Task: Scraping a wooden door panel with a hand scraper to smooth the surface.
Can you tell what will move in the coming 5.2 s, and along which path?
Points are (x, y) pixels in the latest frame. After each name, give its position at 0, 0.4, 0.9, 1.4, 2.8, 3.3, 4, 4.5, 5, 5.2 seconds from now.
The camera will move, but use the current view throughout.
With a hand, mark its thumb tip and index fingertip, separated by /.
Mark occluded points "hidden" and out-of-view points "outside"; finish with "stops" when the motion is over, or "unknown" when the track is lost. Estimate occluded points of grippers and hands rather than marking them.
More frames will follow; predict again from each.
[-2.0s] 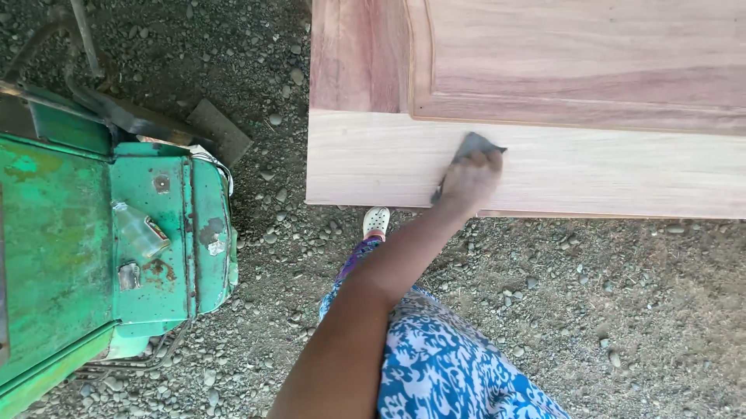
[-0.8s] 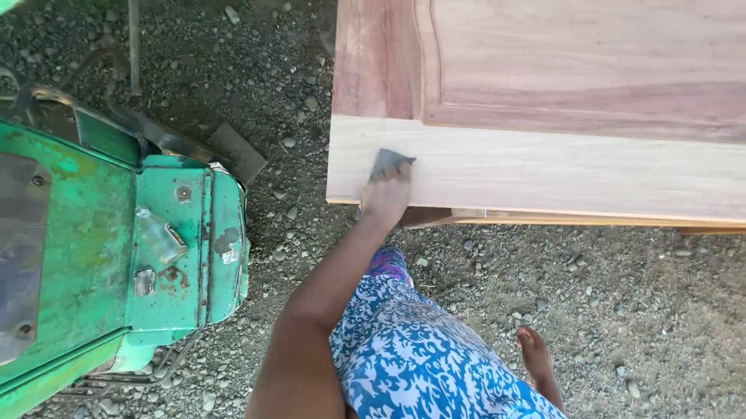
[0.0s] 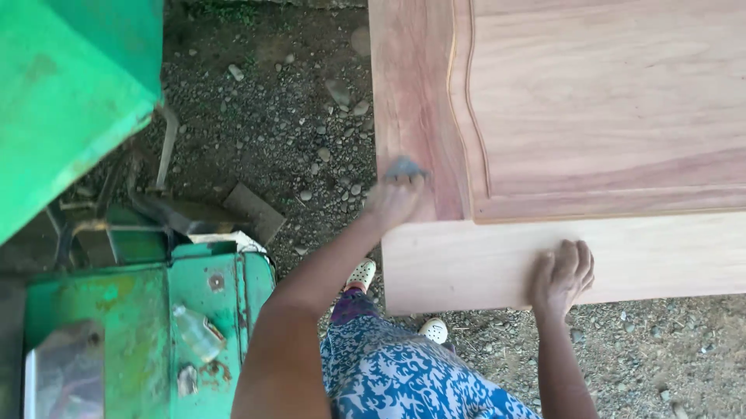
folded gray sandpaper (hand scraper): (402, 173) (414, 150) (415, 53) (453, 125) (406, 79) (432, 41) outside outside (467, 85) (433, 122)
left hand: (412, 180)/(409, 180) (418, 164)/(423, 151) (433, 71)/(429, 70) (450, 140)/(452, 137) (420, 104)/(413, 105) (438, 55)/(424, 60) outside outside (465, 88)/(464, 86) (432, 130)/(435, 128)

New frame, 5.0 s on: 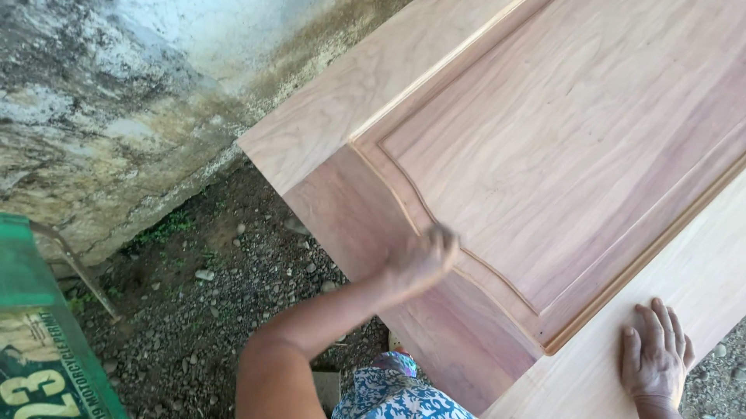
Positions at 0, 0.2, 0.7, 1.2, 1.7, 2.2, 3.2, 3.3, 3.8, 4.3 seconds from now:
folded gray sandpaper (hand scraper): (441, 237) (436, 287) (386, 186) (323, 137) (270, 146) (243, 145) (350, 104) (342, 102) (315, 112) (270, 126)
left hand: (442, 243)/(438, 238) (441, 298)/(441, 290) (391, 196)/(390, 189) (339, 133)/(334, 128) (279, 137)/(281, 137) (259, 134)/(264, 132) (361, 104)/(352, 96) (349, 106)/(337, 98) (327, 113)/(322, 107) (288, 122)/(283, 120)
right hand: (628, 326)/(641, 302) (627, 323)/(641, 300) (629, 325)/(642, 302) (629, 324)/(647, 306) (633, 326)/(652, 313) (634, 326)/(651, 314) (636, 327)/(656, 318) (639, 328)/(658, 317) (630, 320)/(650, 306) (632, 321)/(649, 306)

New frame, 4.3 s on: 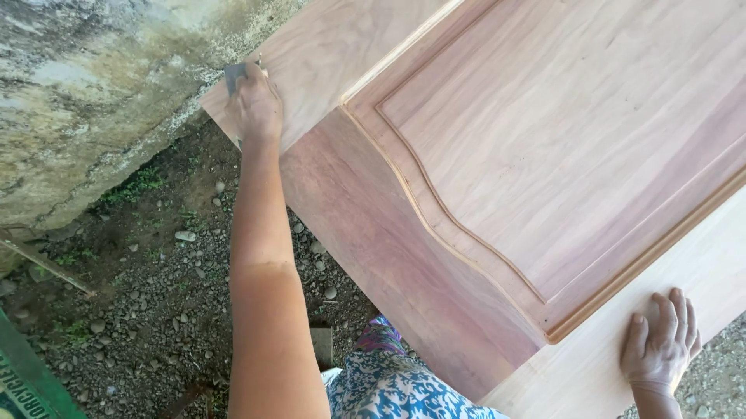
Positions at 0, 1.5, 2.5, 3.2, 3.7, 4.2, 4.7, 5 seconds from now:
folded gray sandpaper (hand scraper): (239, 81) (333, 102) (493, 315) (532, 357) (478, 351) (405, 299) (359, 256) (289, 184)
left hand: (262, 76)/(254, 74) (356, 108)/(356, 110) (505, 325)/(504, 312) (532, 362)/(531, 354) (486, 359)/(480, 356) (421, 313)/(415, 310) (380, 254)/(372, 264) (304, 179)/(305, 189)

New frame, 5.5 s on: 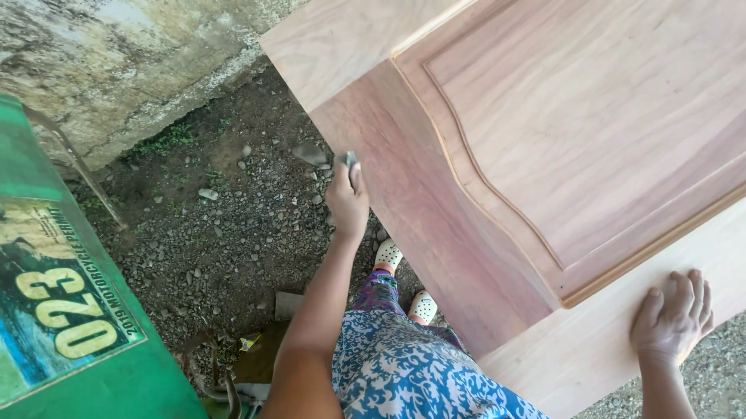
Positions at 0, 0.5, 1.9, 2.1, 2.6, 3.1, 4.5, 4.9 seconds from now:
folded gray sandpaper (hand scraper): (346, 162) (312, 115) (317, 129) (399, 185) (406, 190) (445, 215) (535, 250) (533, 247)
left hand: (352, 159)/(351, 158) (321, 116)/(322, 117) (343, 145)/(354, 152) (407, 195)/(410, 207) (421, 205)/(423, 216) (465, 225)/(467, 238) (546, 270)/(551, 270) (553, 258)/(554, 265)
right hand: (658, 287)/(675, 276) (655, 292)/(676, 281) (642, 240)/(660, 225) (644, 236)/(662, 222) (652, 234)/(669, 220) (667, 243)/(687, 224) (643, 228)/(662, 207) (640, 226)/(660, 205)

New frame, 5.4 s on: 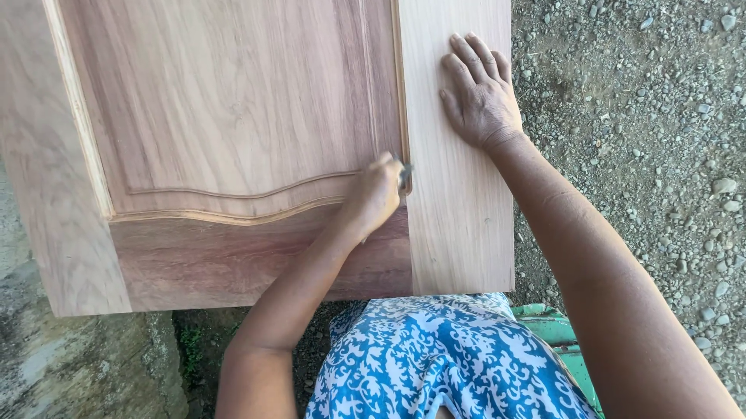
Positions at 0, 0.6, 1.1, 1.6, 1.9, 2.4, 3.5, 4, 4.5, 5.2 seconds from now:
folded gray sandpaper (hand scraper): (399, 177) (329, 180) (354, 191) (350, 185) (307, 189) (322, 192) (352, 186) (351, 178) (336, 190) (333, 193)
left hand: (397, 180)/(395, 187) (364, 187)/(366, 193) (387, 170)/(386, 176) (386, 181)/(387, 193) (339, 184)/(349, 193) (354, 191)/(368, 193) (384, 186)/(388, 194) (392, 188)/(389, 196) (366, 189)/(372, 203) (357, 188)/(368, 198)

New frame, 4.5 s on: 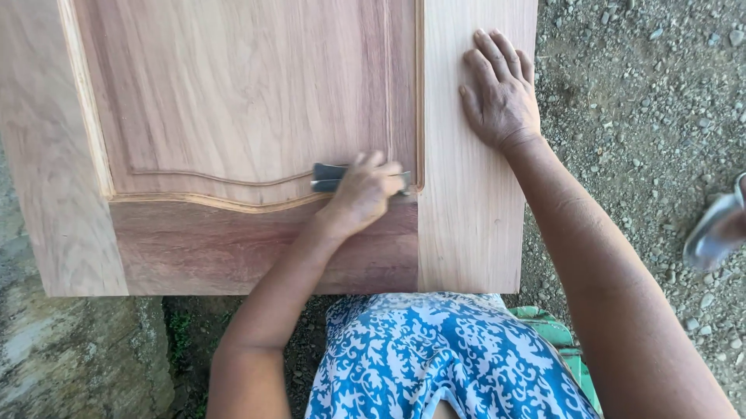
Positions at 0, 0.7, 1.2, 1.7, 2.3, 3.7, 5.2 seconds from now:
folded gray sandpaper (hand scraper): (354, 179) (352, 183) (349, 187) (303, 193) (321, 185) (355, 174) (185, 202)
left hand: (386, 180)/(390, 195) (377, 179)/(387, 190) (381, 188)/(384, 189) (342, 181)/(334, 191) (357, 175)/(352, 183) (386, 177)/(385, 186) (232, 196)/(244, 198)
right hand: (465, 89)/(472, 51) (464, 89)/(470, 52) (460, 91)/(464, 54) (457, 92)/(462, 55) (459, 91)/(462, 54) (453, 91)/(457, 54) (478, 83)/(508, 45)

